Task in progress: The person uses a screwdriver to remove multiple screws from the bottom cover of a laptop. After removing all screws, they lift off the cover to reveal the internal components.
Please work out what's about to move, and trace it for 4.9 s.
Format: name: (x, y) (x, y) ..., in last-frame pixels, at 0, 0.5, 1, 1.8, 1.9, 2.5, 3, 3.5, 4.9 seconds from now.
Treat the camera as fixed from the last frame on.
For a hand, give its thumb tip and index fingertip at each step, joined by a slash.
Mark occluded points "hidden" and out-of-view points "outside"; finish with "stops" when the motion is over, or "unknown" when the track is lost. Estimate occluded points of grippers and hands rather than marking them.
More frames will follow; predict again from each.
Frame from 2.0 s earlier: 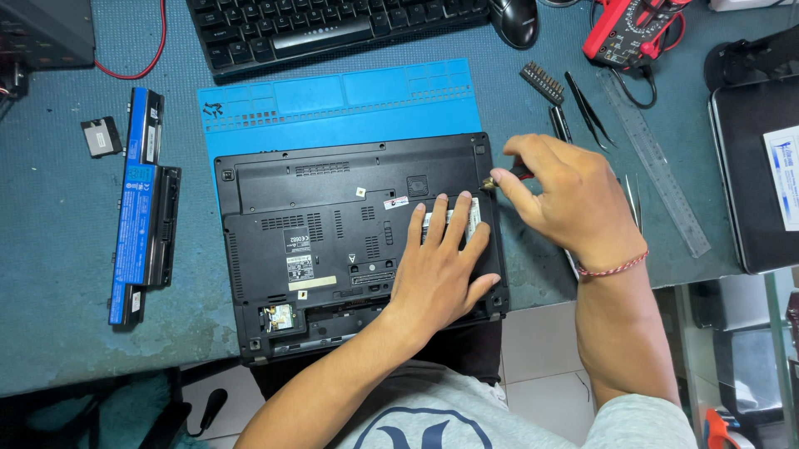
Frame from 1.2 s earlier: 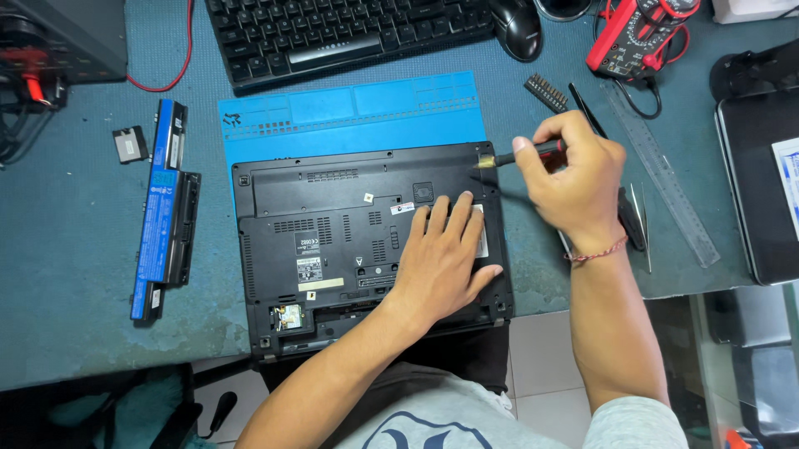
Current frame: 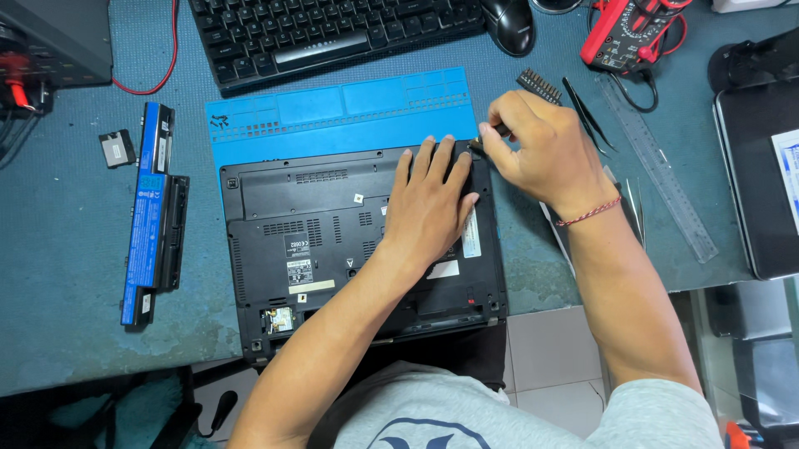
black and red screwdriver with brass collar: (497, 133) (490, 126) (483, 133) (482, 131) (485, 131) (489, 122) (486, 121) (482, 130) (488, 120)
left hand: (473, 194)/(466, 155) (459, 203)/(467, 174) stops
right hand: (490, 123)/(499, 129) (485, 123)/(500, 117) (490, 135)/(489, 135) (504, 137)/(468, 133) (495, 143)/(471, 130) (479, 129)/(485, 113) (477, 137)/(477, 111) (479, 142)/(470, 125) (486, 124)/(479, 118)

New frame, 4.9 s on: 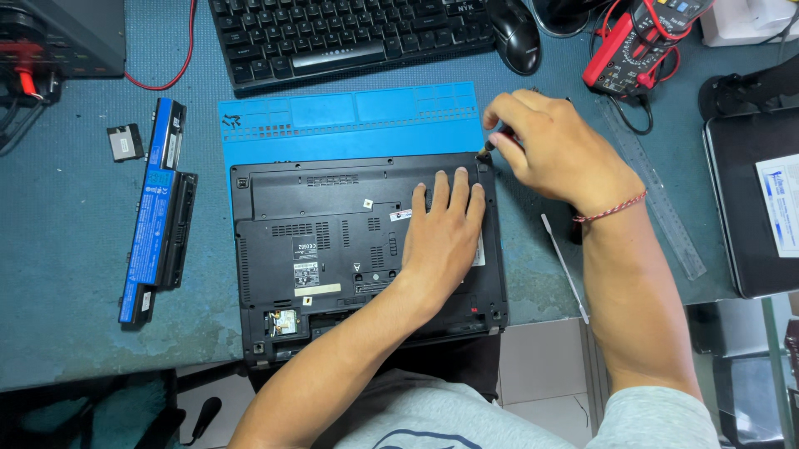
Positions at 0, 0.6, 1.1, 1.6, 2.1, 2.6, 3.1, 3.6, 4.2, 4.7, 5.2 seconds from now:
black and red screwdriver with brass collar: (502, 135) (504, 134) (512, 130) (501, 140) (547, 124) (352, 192) (378, 184) (370, 191) (370, 193) (369, 191) (361, 199)
left hand: (467, 218)/(476, 186) (467, 216)/(477, 184) (467, 213)/(476, 185) (409, 252)/(407, 221) (402, 262)/(391, 228) (355, 271)/(327, 231) (383, 265)/(349, 218) (386, 261)/(352, 215) stops
right hand: (500, 138)/(494, 131) (505, 139)/(492, 128) (491, 128)/(511, 113) (509, 152)/(491, 141) (549, 130)/(561, 96) (352, 180)/(349, 174) (381, 166)/(384, 168) (363, 178)/(366, 179) (380, 194)/(370, 193) (376, 183)/(372, 182) (377, 206)/(346, 199)

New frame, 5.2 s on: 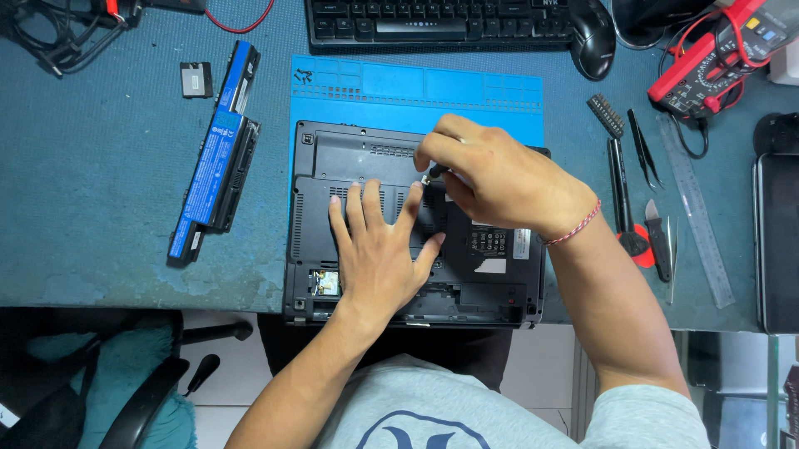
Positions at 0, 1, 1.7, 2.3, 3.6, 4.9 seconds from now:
black and red screwdriver with brass collar: (438, 171) (445, 169) (442, 170) (450, 162) (443, 168) (390, 161)
left hand: (440, 240)/(417, 189) (438, 241)/(418, 190) (436, 241)/(417, 190) (435, 243)/(415, 193) (439, 240)/(415, 194) (369, 226)/(341, 197)
right hand: (451, 180)/(424, 168) (442, 163)/(434, 156) (449, 176)/(438, 166) (438, 167)/(441, 154) (452, 172)/(433, 161) (386, 142)/(401, 148)

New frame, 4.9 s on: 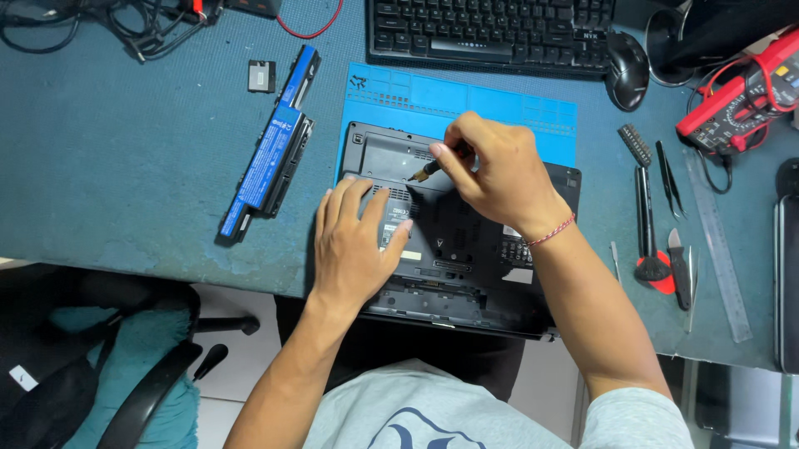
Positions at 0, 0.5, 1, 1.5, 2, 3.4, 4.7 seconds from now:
black and red screwdriver with brass collar: (439, 162) (425, 160) (415, 167) stops
left hand: (409, 223)/(385, 194) (413, 231)/(400, 189) (417, 230)/(401, 185) (417, 230)/(397, 188) stops
right hand: (438, 144)/(451, 151) (421, 144)/(432, 150) (401, 166)/(405, 163) (405, 159)/(415, 152) (428, 173)/(409, 176) (412, 171)/(400, 161) (419, 175)/(408, 163)

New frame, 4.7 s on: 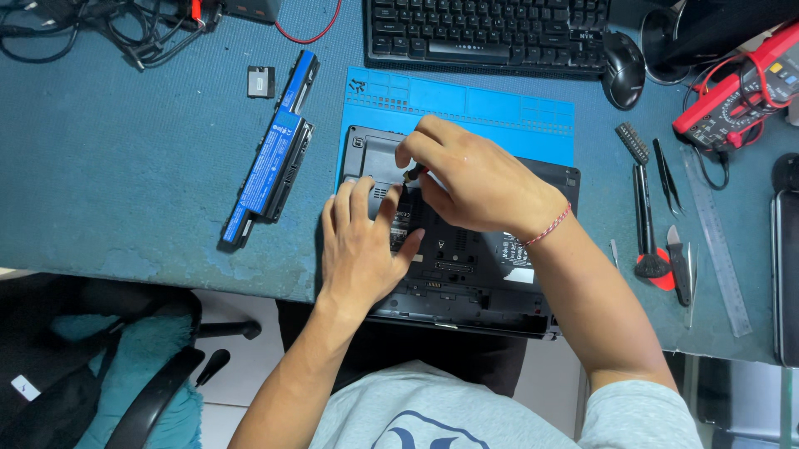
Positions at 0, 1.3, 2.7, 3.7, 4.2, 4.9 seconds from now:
black and red screwdriver with brass collar: (419, 170) (420, 168) (394, 154) (380, 159) (373, 158) (372, 152)
left hand: (422, 233)/(397, 190) (422, 233)/(397, 190) (399, 224)/(362, 178) (398, 224)/(364, 178) (398, 227)/(360, 176) (398, 227)/(357, 175)
right hand: (423, 179)/(412, 167) (413, 174)/(412, 167) (385, 150)/(393, 145) (372, 147)/(379, 142) (373, 157)/(369, 151) (369, 159)/(369, 144)

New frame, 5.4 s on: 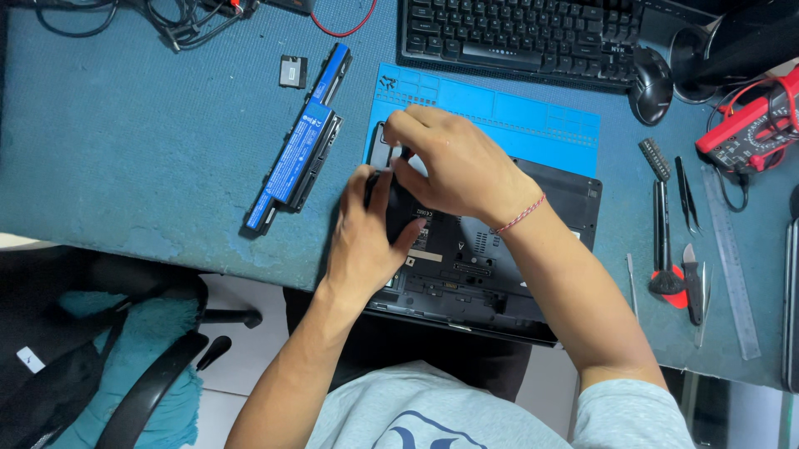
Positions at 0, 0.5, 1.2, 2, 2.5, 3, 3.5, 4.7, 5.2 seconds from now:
black and red screwdriver with brass collar: (407, 153) (408, 154) (407, 149) (412, 150) (415, 150) (411, 148) (412, 147) (618, 260) (615, 298)
left hand: (421, 225)/(388, 171) (421, 224)/(387, 171) (424, 225)/(381, 167) (422, 222)/(390, 173) (423, 223)/(390, 174) (423, 224)/(391, 175) (423, 223)/(391, 173) (437, 225)/(422, 192) (556, 308)/(558, 275)
right hand: (401, 163)/(395, 147) (402, 165)/(398, 149) (408, 153)/(403, 143) (407, 161)/(403, 140) (408, 158)/(409, 140) (401, 157)/(404, 138) (402, 154)/(403, 138) (636, 240)/(643, 250) (628, 287)/(643, 294)

